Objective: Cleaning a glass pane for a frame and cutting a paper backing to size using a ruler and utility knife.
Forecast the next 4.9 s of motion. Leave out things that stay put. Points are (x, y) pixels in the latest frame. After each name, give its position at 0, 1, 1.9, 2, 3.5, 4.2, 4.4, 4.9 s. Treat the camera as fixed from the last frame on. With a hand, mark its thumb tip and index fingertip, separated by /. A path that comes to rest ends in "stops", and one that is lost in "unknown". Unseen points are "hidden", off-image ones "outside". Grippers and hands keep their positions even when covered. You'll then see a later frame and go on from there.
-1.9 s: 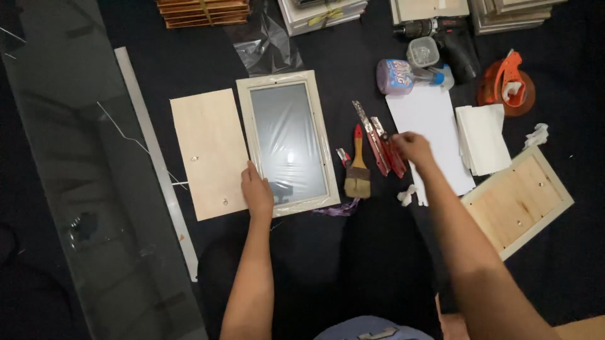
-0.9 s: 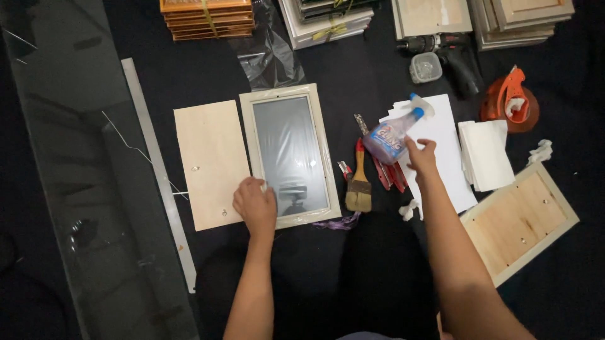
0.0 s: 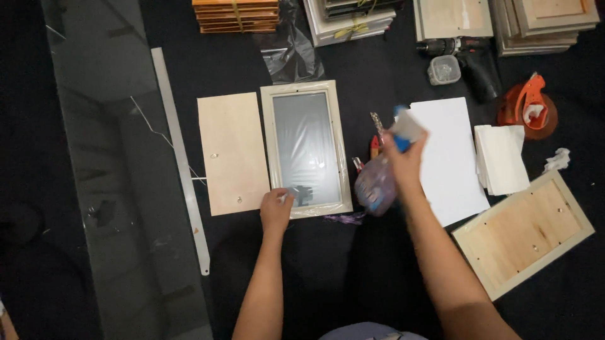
purple spray bottle with blue nozzle: (386, 168) (344, 214) (366, 127) (373, 107) (404, 75) stops
crumpled white tissue: (418, 208) (418, 208) hidden hidden (324, 143) (307, 150) (318, 138) (291, 140)
left hand: (293, 196)/(287, 193) (283, 189)/(280, 187) (282, 189)/(280, 188) (282, 190)/(280, 188) (287, 207)/(271, 198) (288, 212)/(272, 198) (288, 212)/(272, 197) (293, 209)/(268, 182)
right hand: (382, 136)/(410, 127) (323, 182)/(332, 183) (374, 102)/(384, 99) (378, 88)/(392, 85) (330, 146)/(328, 129) (309, 164)/(302, 155) (323, 141)/(318, 134) (292, 150)/(288, 143)

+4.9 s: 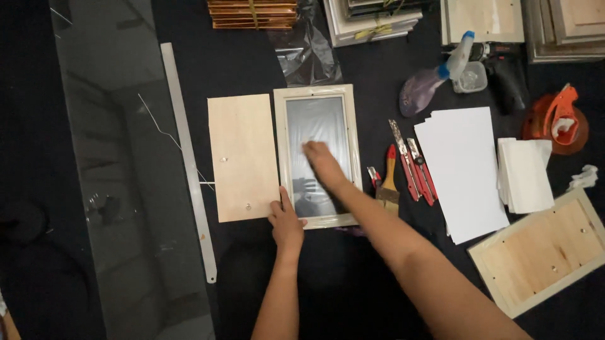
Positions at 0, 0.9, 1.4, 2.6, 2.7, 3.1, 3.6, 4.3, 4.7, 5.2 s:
crumpled white tissue: (306, 146) (345, 96) (318, 101) (289, 114) (289, 109) (340, 105) (311, 123) (321, 143) (295, 158) (327, 157)
left hand: (305, 220)/(280, 190) (305, 224)/(282, 186) (304, 224)/(281, 188) (289, 212)/(281, 189) (292, 215)/(281, 190) (294, 221)/(282, 190) (296, 222)/(281, 190) (304, 228)/(281, 191) (295, 218)/(282, 190) (302, 227)/(282, 191)
right hand: (306, 157)/(302, 149) (344, 105)/(343, 100) (320, 103)/(321, 102) (294, 131)/(287, 122) (295, 117)/(288, 109) (344, 113)/(340, 101) (313, 137)/(307, 129) (317, 151)/(318, 143) (298, 173)/(291, 159) (327, 168)/(324, 154)

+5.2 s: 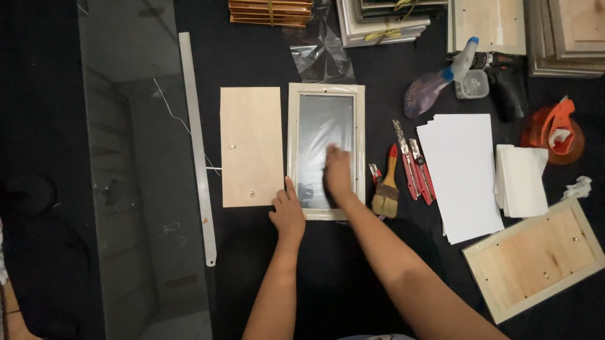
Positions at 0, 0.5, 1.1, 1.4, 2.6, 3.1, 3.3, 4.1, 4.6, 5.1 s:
crumpled white tissue: (333, 149) (349, 129) (348, 171) (345, 125) (344, 204) (337, 106) (338, 102) (330, 156) (330, 105) (321, 198)
left hand: (303, 218)/(286, 181) (297, 208)/(286, 180) (304, 220)/(287, 183) (299, 213)/(287, 181) (290, 199)/(286, 180) (293, 199)/(287, 180) (293, 203)/(286, 180) (290, 197)/(287, 178) stops
right hand: (332, 162)/(329, 149) (354, 140)/(347, 128) (347, 185)/(344, 172) (344, 136)/(341, 126) (348, 218)/(342, 205) (339, 115)/(334, 106) (339, 109)/(334, 102) (337, 169)/(329, 163) (336, 117)/(326, 110) (326, 212)/(317, 206)

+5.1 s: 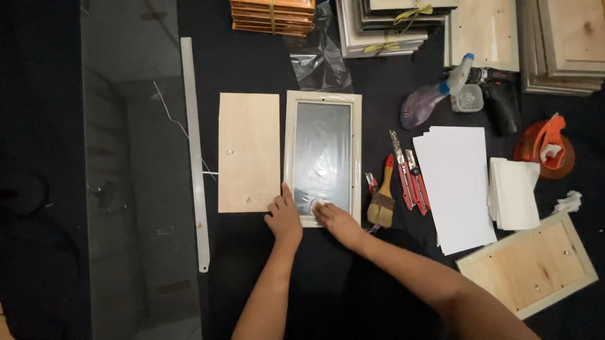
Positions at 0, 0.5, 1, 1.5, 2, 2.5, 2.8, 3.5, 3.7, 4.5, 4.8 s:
crumpled white tissue: (317, 205) (321, 110) (312, 188) (312, 134) (307, 140) (308, 169) (307, 108) (299, 197) (298, 145) (297, 190) (301, 175)
left hand: (288, 199)/(283, 184) (286, 211)/(283, 186) (286, 207)/(282, 184) (286, 211)/(283, 185) (290, 222)/(283, 187) (288, 219)/(282, 186) (283, 210)/(282, 186) (291, 220)/(281, 186) (284, 216)/(281, 185) (299, 225)/(281, 186) (299, 225)/(281, 186)
right hand: (322, 219)/(313, 213) (325, 122)/(318, 111) (322, 206)/(310, 194) (316, 147)/(309, 138) (314, 158)/(305, 145) (315, 188)/(305, 181) (310, 118)/(304, 108) (305, 211)/(301, 207) (302, 158)/(296, 153) (304, 204)/(297, 199) (308, 188)/(299, 177)

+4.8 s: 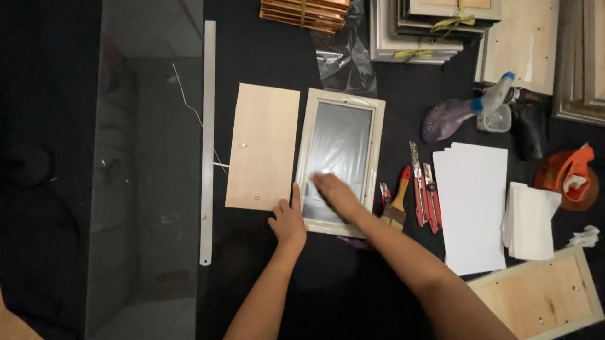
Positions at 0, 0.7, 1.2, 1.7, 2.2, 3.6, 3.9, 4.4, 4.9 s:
crumpled white tissue: (315, 177) (354, 112) (340, 106) (366, 113) (353, 155) (325, 198) (333, 136) (311, 213) (308, 215)
right hand: (320, 191)/(312, 179) (358, 120)/(350, 113) (337, 116)/(334, 109) (366, 117)/(360, 113) (358, 166)/(349, 157) (324, 208)/(321, 205) (329, 131)/(333, 137) (312, 222)/(310, 221) (306, 224)/(304, 226)

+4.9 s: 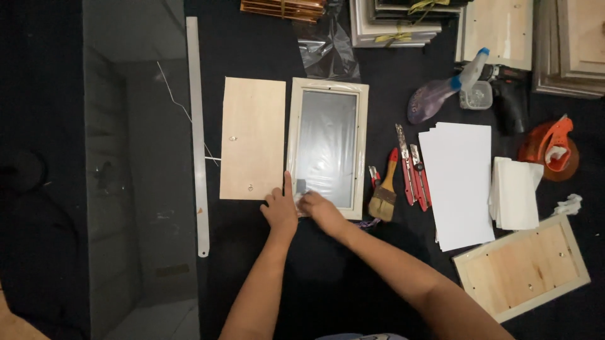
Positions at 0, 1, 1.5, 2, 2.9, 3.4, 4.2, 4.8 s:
crumpled white tissue: (302, 199) (338, 162) (331, 199) (344, 101) (348, 92) (305, 91) (320, 147) (305, 89)
right hand: (300, 208)/(298, 210) (341, 171)/(337, 166) (334, 209)/(329, 206) (347, 108)/(342, 106) (345, 103)/(343, 93) (301, 89)/(304, 101) (332, 139)/(326, 134) (312, 100)/(307, 93)

